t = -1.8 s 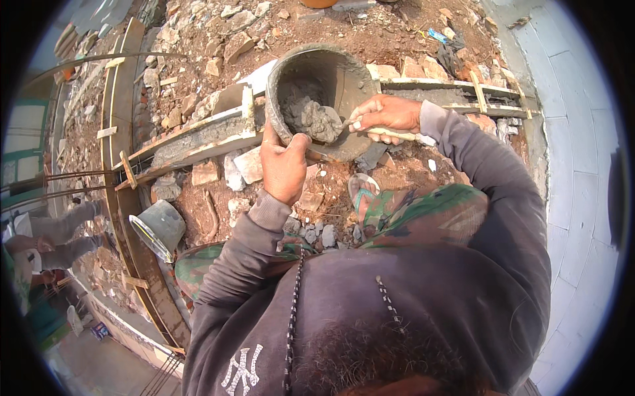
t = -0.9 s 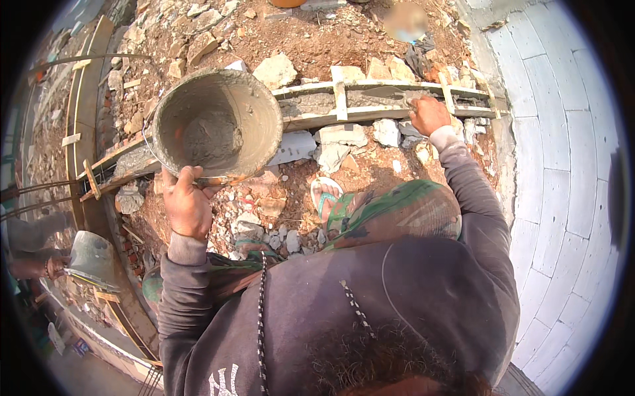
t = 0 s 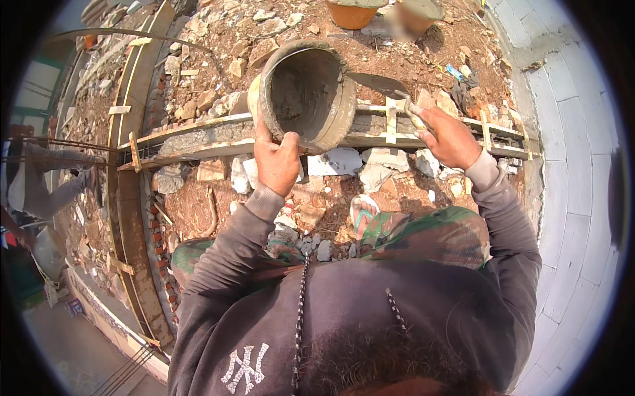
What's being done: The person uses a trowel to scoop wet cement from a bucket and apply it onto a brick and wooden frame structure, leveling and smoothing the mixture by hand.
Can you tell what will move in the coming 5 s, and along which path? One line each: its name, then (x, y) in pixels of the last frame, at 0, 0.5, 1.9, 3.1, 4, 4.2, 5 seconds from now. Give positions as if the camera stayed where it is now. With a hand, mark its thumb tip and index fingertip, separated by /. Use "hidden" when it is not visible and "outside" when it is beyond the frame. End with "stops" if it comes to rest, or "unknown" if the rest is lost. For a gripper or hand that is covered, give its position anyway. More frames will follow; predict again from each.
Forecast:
cement-coated yellow-orange bucket: (303, 97) (314, 73) (333, 82) (298, 69) (325, 63) (327, 60) (291, 69)
wooden-handled trowel: (395, 96) (336, 53) (354, 106) (435, 85) (360, 80) (374, 55) (408, 83)
left hand: (292, 135)/(276, 104) (294, 127)/(276, 95) (322, 129)/(308, 93) (283, 110)/(272, 89) (301, 107)/(283, 69) (320, 106)/(299, 64) (269, 91)/(271, 90)
right hand: (422, 130)/(419, 109) (358, 96)/(349, 75) (375, 109)/(372, 118) (452, 133)/(448, 106) (388, 109)/(374, 85) (385, 95)/(382, 73) (434, 104)/(415, 89)

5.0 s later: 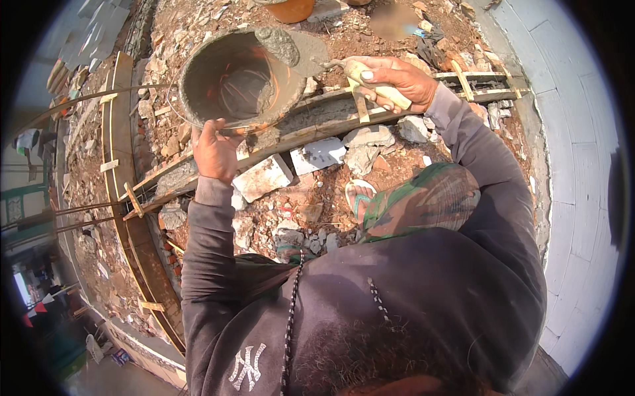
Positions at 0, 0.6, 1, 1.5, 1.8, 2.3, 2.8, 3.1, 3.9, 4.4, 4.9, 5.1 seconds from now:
cement-coated yellow-orange bucket: (243, 81) (169, 91) (199, 82) (199, 82) (199, 82) (199, 82) hidden hidden hidden hidden hidden hidden
wooden-handled trowel: (332, 64) (434, 97) (510, 222) (606, 156) hidden hidden hidden hidden (564, 81) (560, 66) (562, 64) (563, 60)
orange bucket of wet cement: (358, 2) (358, 2) (358, 2) (358, 2) (358, 2) (358, 2) hidden hidden (548, 48) (544, 42) stops
left hand: (206, 122)/(210, 120) (159, 92)/(164, 90) (155, 111)/(157, 127) unknown
right hand: (366, 77)/(346, 67) (431, 111)/(438, 100) (517, 248)/(524, 242) (607, 169)/(601, 171) unknown

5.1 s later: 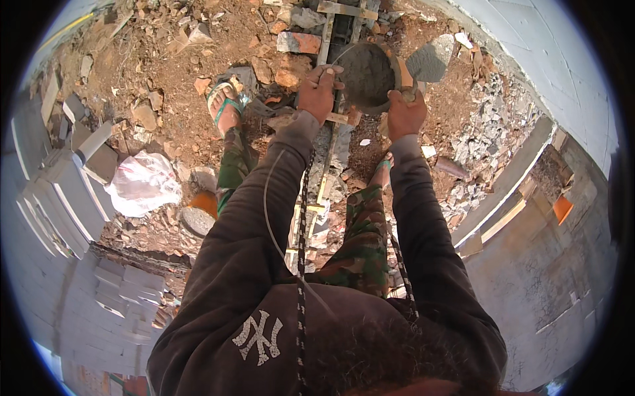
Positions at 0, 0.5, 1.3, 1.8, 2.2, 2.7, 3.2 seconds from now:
wooden-handled trowel: (425, 67) (398, 79) (406, 89) (438, 106) (402, 149) (339, 99) (328, 100)
orange bucket of wet cement: (370, 77) (357, 95) (363, 99) (379, 90) (301, 114) (178, 97) (175, 99)
left hand: (329, 71)/(339, 70) (306, 97)/(315, 97) (311, 94)/(321, 95) (361, 93)/(369, 97) (274, 142)/(286, 141) (172, 117)/(172, 110) (169, 111)/(173, 107)
right hand: (393, 91)/(397, 89) (371, 111)/(378, 108) (373, 111)/(381, 107) (408, 122)/(413, 121) (390, 172)/(396, 165) (348, 97)/(350, 93) (337, 98)/(343, 98)

